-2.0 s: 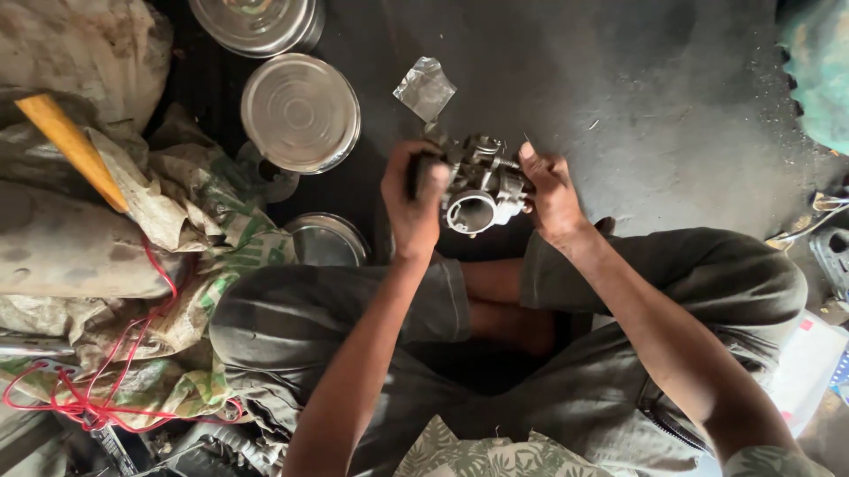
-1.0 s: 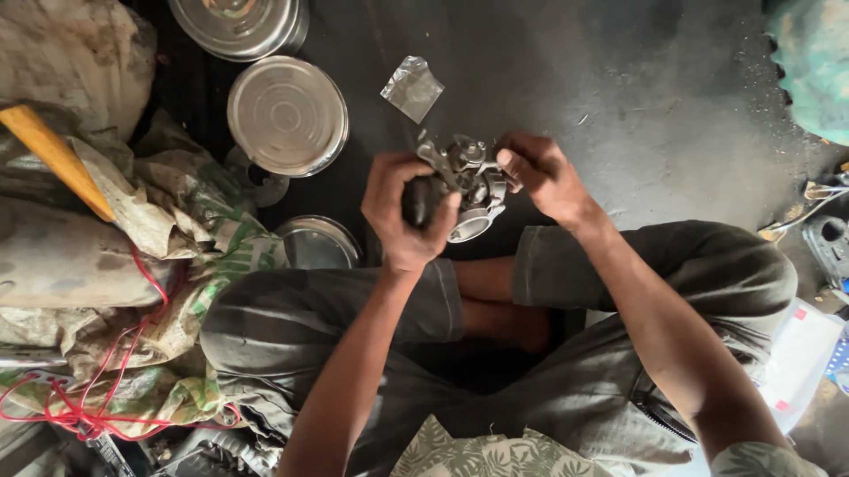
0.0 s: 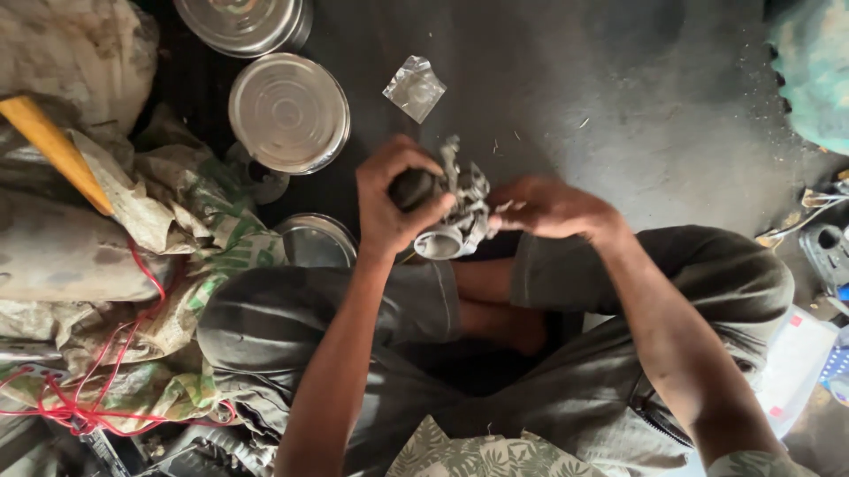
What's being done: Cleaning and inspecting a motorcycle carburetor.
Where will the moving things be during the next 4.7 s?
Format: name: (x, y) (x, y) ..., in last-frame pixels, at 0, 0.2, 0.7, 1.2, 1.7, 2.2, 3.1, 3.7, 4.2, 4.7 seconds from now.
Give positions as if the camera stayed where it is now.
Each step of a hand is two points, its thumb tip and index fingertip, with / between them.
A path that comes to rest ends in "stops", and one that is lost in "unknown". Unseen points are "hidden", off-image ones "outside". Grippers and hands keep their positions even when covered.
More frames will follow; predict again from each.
metal motorcycle carburetor: (446, 205) (437, 207) (446, 189) (467, 184) (463, 186) (481, 198) (451, 163) (456, 143) (501, 173) (512, 168)
left hand: (456, 195)/(436, 175) (443, 187)/(428, 173) (403, 140)/(397, 151) (448, 153)/(450, 142) (426, 160)/(448, 151) (438, 182)/(437, 181) (397, 159)/(426, 149) (413, 158)/(430, 145) (500, 220)/(485, 187) (510, 228)/(477, 178)
right hand: (486, 222)/(478, 221) (475, 229)/(473, 233) (458, 226)/(462, 172) (521, 150)/(490, 194) (501, 168)/(488, 132) (513, 143)/(496, 148) (476, 213)/(492, 167) (503, 168)/(494, 137) (531, 155)/(493, 147) (558, 145)/(514, 135)

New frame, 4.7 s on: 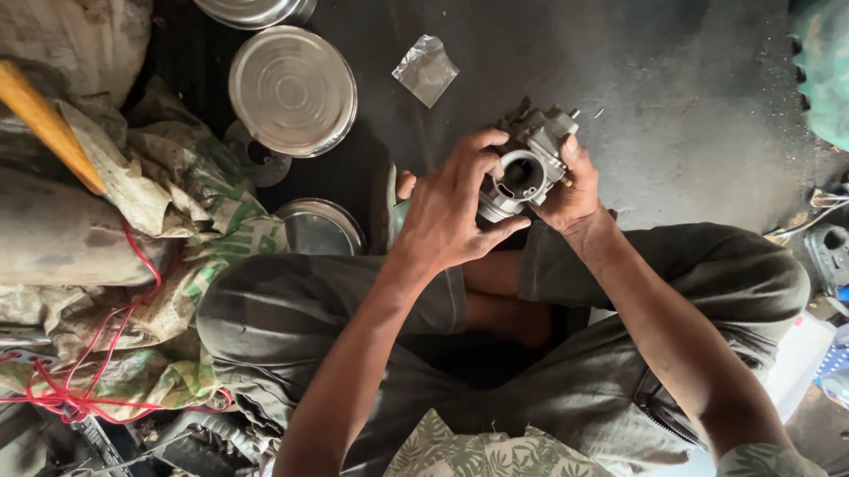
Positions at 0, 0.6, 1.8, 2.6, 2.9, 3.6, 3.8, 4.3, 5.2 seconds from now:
metal motorcycle carburetor: (527, 162) (527, 159) (530, 159) (520, 158) (529, 164) (483, 205) (462, 174) (462, 164) (468, 131)
left hand: (522, 224)/(493, 171) (506, 210)/(512, 180) (511, 211)/(512, 181) (498, 213)/(510, 181) (515, 230)/(523, 173) (452, 155)/(482, 160) (435, 132)/(437, 141) (442, 134)/(435, 144) (420, 98)/(433, 75)
right hand: (574, 139)/(527, 127) (566, 144)/(524, 122) (572, 141)/(525, 126) (551, 142)/(514, 126) (569, 142)/(526, 126) (506, 176)/(528, 153) (466, 243)/(468, 183) (469, 224)/(474, 178) (469, 214)/(497, 163)

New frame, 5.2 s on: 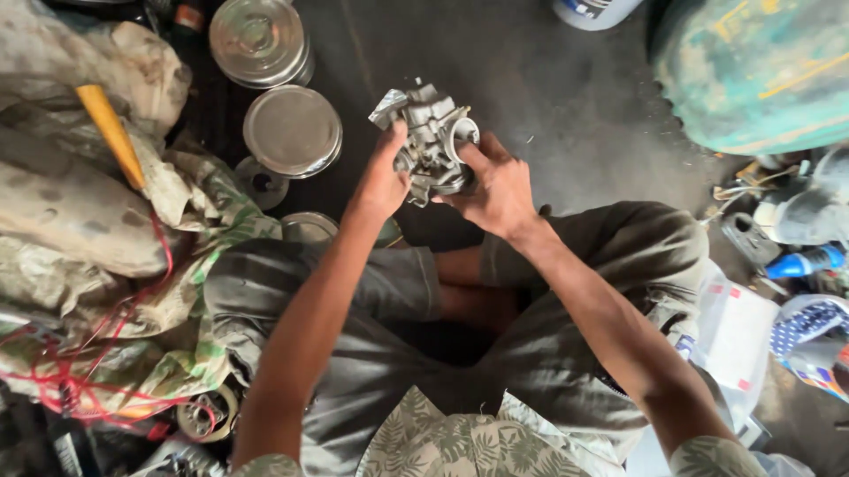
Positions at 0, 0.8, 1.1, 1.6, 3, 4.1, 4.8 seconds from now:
metal motorcycle carburetor: (432, 142) (412, 123) (401, 126) (390, 133) (375, 129) (409, 149) (407, 144)
left hand: (395, 126)/(405, 117) (379, 117)/(389, 95) (352, 110)/(394, 98) (331, 120)/(380, 87) (315, 119)/(366, 100) (422, 190)/(392, 102) (421, 182)/(389, 95)
right hand: (440, 199)/(454, 150) (433, 187)/(433, 145) (416, 193)/(410, 128) (407, 200)/(404, 157) (395, 192)/(384, 142) (445, 225)/(425, 165) (443, 215)/(424, 165)

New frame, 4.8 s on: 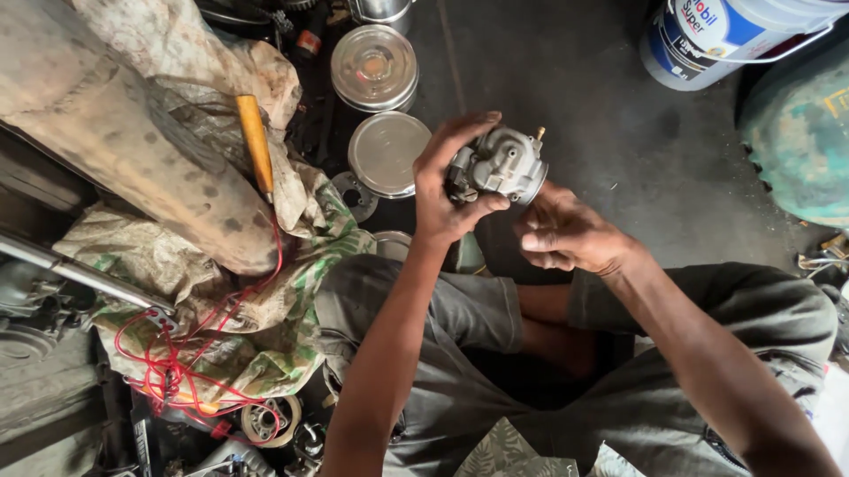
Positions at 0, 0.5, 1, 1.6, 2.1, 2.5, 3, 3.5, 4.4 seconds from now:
left hand: (514, 204)/(490, 121) (495, 177)/(481, 117) (488, 174)/(479, 123) (501, 181)/(485, 124) (489, 176)/(475, 124) (499, 180)/(481, 125) (490, 187)/(482, 125) (476, 178)/(478, 121) (489, 185)/(479, 135)
right hand: (522, 241)/(502, 193) (504, 223)/(505, 186) (492, 233)/(489, 186) (500, 215)/(496, 192) (501, 222)/(500, 205) (488, 226)/(502, 196) (495, 248)/(519, 223) (526, 238)/(525, 195) (527, 237)/(522, 200)

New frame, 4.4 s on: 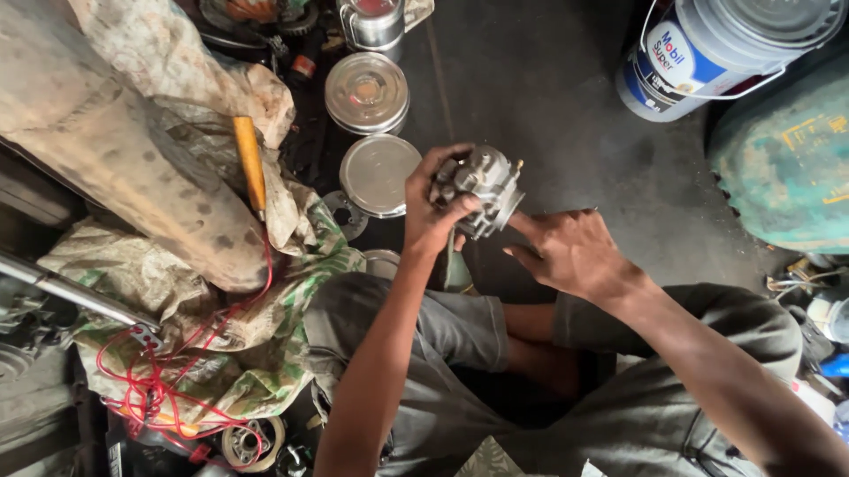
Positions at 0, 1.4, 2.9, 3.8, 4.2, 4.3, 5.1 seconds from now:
metal motorcycle carburetor: (478, 191) (483, 193) (562, 214) (539, 219) stops
left hand: (478, 200)/(468, 152) (494, 216)/(470, 152) (542, 255)/(535, 191) (511, 243)/(515, 202) (504, 224)/(510, 197) (511, 221)/(510, 199) (487, 212)/(494, 201)
right hand: (513, 250)/(509, 215) (481, 247)/(485, 225) (562, 252)/(559, 254) (542, 268)/(539, 264) (528, 257)/(539, 256) (529, 253)/(540, 249) (527, 250)/(537, 241)

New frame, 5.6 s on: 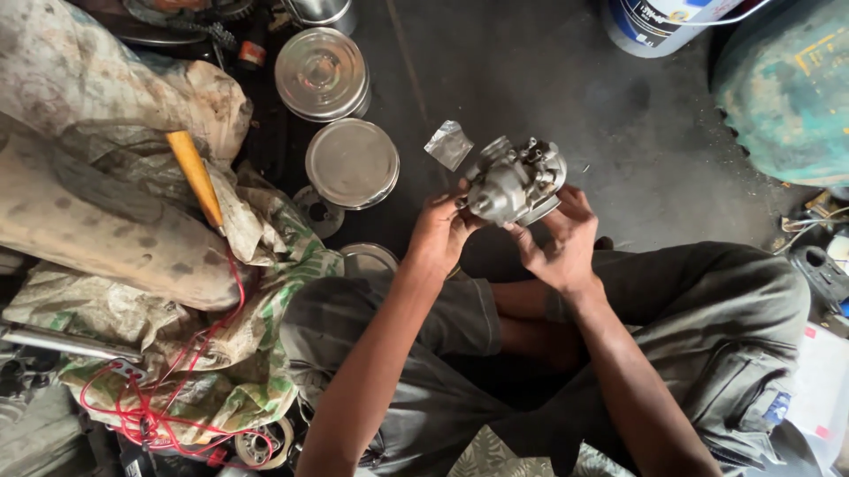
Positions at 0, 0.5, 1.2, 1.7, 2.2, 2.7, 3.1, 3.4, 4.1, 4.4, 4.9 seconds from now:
metal motorcycle carburetor: (516, 183) (515, 181) (522, 176) (545, 176) (500, 186) (509, 179) (529, 184) (523, 183) (519, 183) (521, 180) (542, 185)
left hand: (462, 188)/(472, 191) (466, 202)/(466, 194) (488, 198)/(471, 172) (477, 183)/(490, 191) (453, 189)/(470, 191) (477, 199)/(469, 176) (499, 226)/(486, 189) (509, 222)/(485, 183) (503, 223)/(473, 179) (501, 218)/(478, 179) (476, 196)/(460, 179)
right hand: (505, 224)/(516, 204) (509, 221)/(514, 201) (527, 210)/(512, 191) (556, 209)/(531, 199) (507, 223)/(516, 206) (577, 206)/(511, 178) (543, 233)/(531, 187) (562, 213)/(527, 191) (551, 226)/(512, 201) (556, 216)/(513, 199) (584, 206)/(526, 210)

